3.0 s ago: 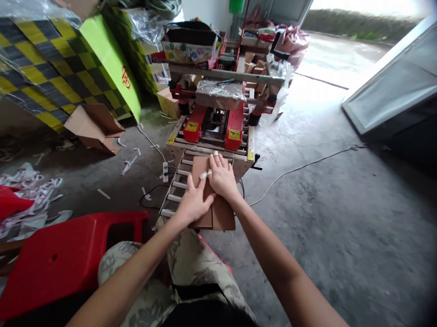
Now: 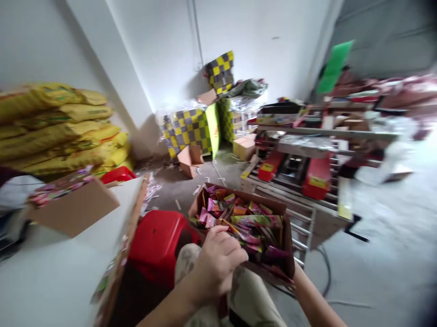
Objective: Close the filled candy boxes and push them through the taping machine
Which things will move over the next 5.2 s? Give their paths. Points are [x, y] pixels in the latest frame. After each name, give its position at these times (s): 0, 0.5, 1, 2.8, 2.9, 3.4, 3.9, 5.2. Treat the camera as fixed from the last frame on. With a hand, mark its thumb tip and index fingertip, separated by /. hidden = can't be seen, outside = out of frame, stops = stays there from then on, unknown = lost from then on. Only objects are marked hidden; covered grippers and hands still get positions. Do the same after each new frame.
cardboard candy box: [242, 232] [291, 234] [285, 232] [276, 226] [275, 225] [275, 224] [276, 226] hidden
left hand: [232, 256]/[246, 262] [312, 267]/[323, 255] [269, 221]/[272, 202] [263, 195]/[267, 196] [275, 209]/[272, 200] [274, 210]/[273, 200] [274, 214]/[273, 201] [100, 238]/[106, 240]

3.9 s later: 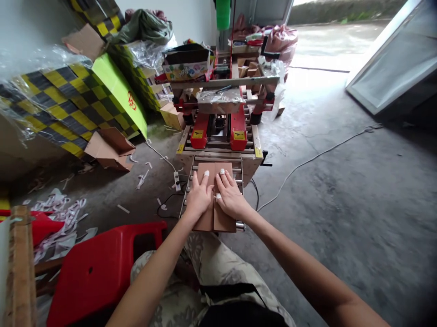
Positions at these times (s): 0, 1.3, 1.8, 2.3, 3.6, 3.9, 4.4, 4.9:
cardboard candy box: hidden hidden outside hidden [217, 205] [216, 204] [213, 205] [216, 199]
left hand: [211, 186]/[206, 173] outside outside unknown

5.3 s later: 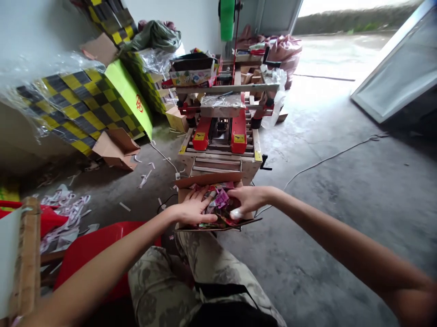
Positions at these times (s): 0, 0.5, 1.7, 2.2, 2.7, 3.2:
cardboard candy box: [214, 203] [213, 202] [222, 186] stops
left hand: [216, 218]/[215, 193] [213, 208]/[215, 191] [210, 167]/[215, 163] [223, 183]/[222, 171] [220, 185]/[219, 172] [218, 184]/[219, 173]
right hand: [232, 223]/[225, 204] [234, 202]/[228, 187] [218, 180]/[212, 172] [222, 175]/[228, 155] [227, 179]/[230, 167] [217, 209]/[220, 185]

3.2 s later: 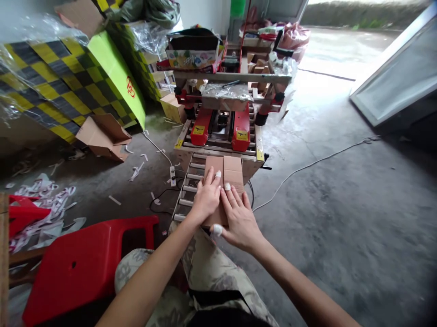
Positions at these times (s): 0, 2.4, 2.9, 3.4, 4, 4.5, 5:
cardboard candy box: hidden hidden [53, 321] [221, 207] [228, 210] [221, 203] [217, 195]

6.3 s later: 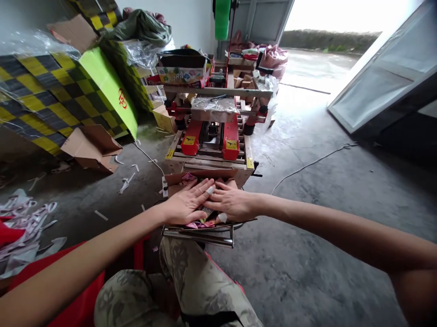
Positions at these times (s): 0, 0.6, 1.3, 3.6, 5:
cardboard candy box: [207, 200] [203, 207] [203, 203] [214, 209] [212, 131]
left hand: [203, 212]/[213, 186] [203, 227]/[212, 191] [204, 207]/[209, 186] [204, 186]/[207, 179] unknown
right hand: [213, 219]/[199, 203] [230, 242]/[198, 204] [217, 217]/[219, 195] [206, 203]/[212, 182] [202, 195]/[199, 176]

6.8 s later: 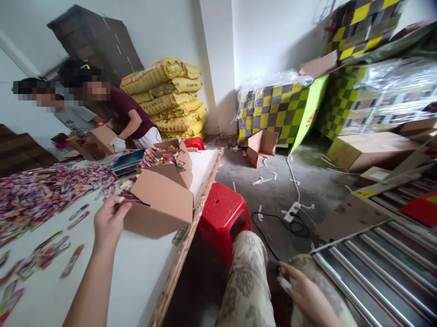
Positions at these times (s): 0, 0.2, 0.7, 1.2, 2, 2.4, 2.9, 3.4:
cardboard candy box: [157, 203] [162, 259] [346, 268] outside outside outside outside outside
left hand: [130, 202]/[128, 204] [149, 270]/[144, 272] outside unknown
right hand: [280, 279]/[275, 264] [226, 253]/[202, 262] outside/[389, 308] unknown

